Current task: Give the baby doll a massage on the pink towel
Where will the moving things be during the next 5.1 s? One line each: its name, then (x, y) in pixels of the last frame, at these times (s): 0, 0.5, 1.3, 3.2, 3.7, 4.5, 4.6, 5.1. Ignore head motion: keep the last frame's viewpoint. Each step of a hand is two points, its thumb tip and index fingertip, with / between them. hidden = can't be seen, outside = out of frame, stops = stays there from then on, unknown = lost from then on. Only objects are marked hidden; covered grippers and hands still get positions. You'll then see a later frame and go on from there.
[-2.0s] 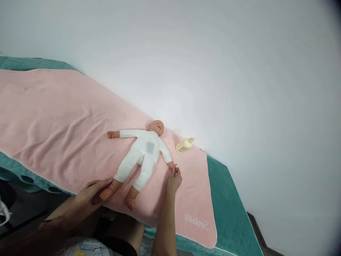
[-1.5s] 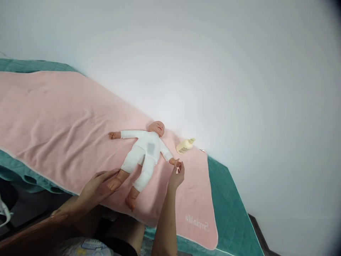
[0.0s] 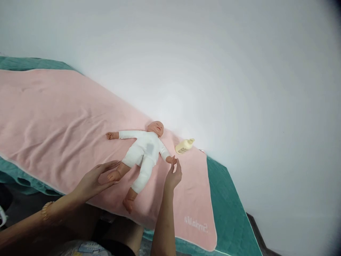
left hand: (117, 177)/(118, 162) (104, 195)/(110, 183) (131, 167)/(127, 152) (120, 182)/(124, 170) (139, 160)/(137, 146) (125, 181)/(123, 164) unknown
right hand: (174, 164)/(177, 160) (174, 173)/(175, 170) (159, 156)/(160, 151) (176, 167)/(178, 164) (151, 155)/(152, 150) (174, 164)/(176, 161) (175, 166)/(176, 164) (172, 172)/(173, 170)

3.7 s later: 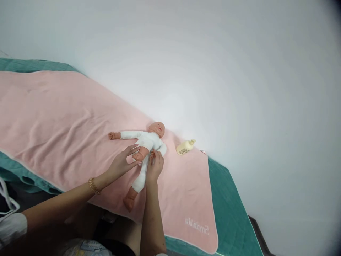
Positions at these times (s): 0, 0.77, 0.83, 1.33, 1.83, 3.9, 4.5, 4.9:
left hand: (140, 160)/(138, 146) (127, 181)/(124, 164) unknown
right hand: (153, 155)/(153, 150) (175, 164)/(177, 162) (176, 167)/(177, 164) (173, 172)/(174, 171) (175, 163)/(177, 160) (122, 210)/(138, 197) (126, 209)/(132, 196) (144, 204)/(149, 191)

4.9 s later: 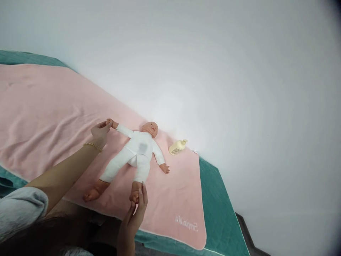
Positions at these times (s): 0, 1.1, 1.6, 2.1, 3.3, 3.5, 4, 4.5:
right hand: (134, 202)/(140, 189) (145, 181)/(150, 171) (125, 209)/(129, 197) (132, 203)/(137, 191) (146, 181)/(150, 171) (139, 196)/(142, 184) (125, 206)/(126, 196) (135, 195)/(137, 184)

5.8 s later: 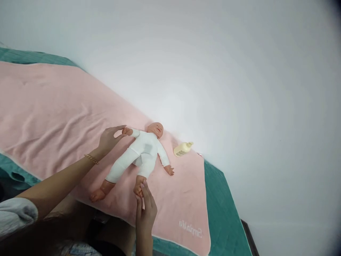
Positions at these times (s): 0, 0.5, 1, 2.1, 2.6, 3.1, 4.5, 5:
right hand: (141, 195)/(142, 184) (129, 208)/(129, 197) (134, 204)/(137, 192) (147, 181)/(150, 171) (135, 208)/(136, 197) (130, 209)/(130, 198) (147, 188)/(150, 176) (127, 208)/(127, 199)

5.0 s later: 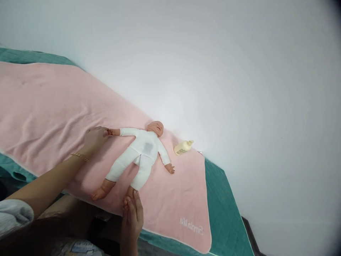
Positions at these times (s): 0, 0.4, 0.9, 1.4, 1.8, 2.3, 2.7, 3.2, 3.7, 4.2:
right hand: (128, 207)/(128, 198) (129, 208)/(129, 197) (149, 183)/(152, 173) (148, 173)/(150, 164) (145, 190)/(146, 180) (131, 205)/(129, 199) (135, 204)/(133, 194) (153, 178)/(153, 168) (150, 172)/(151, 163) (146, 194)/(147, 183)

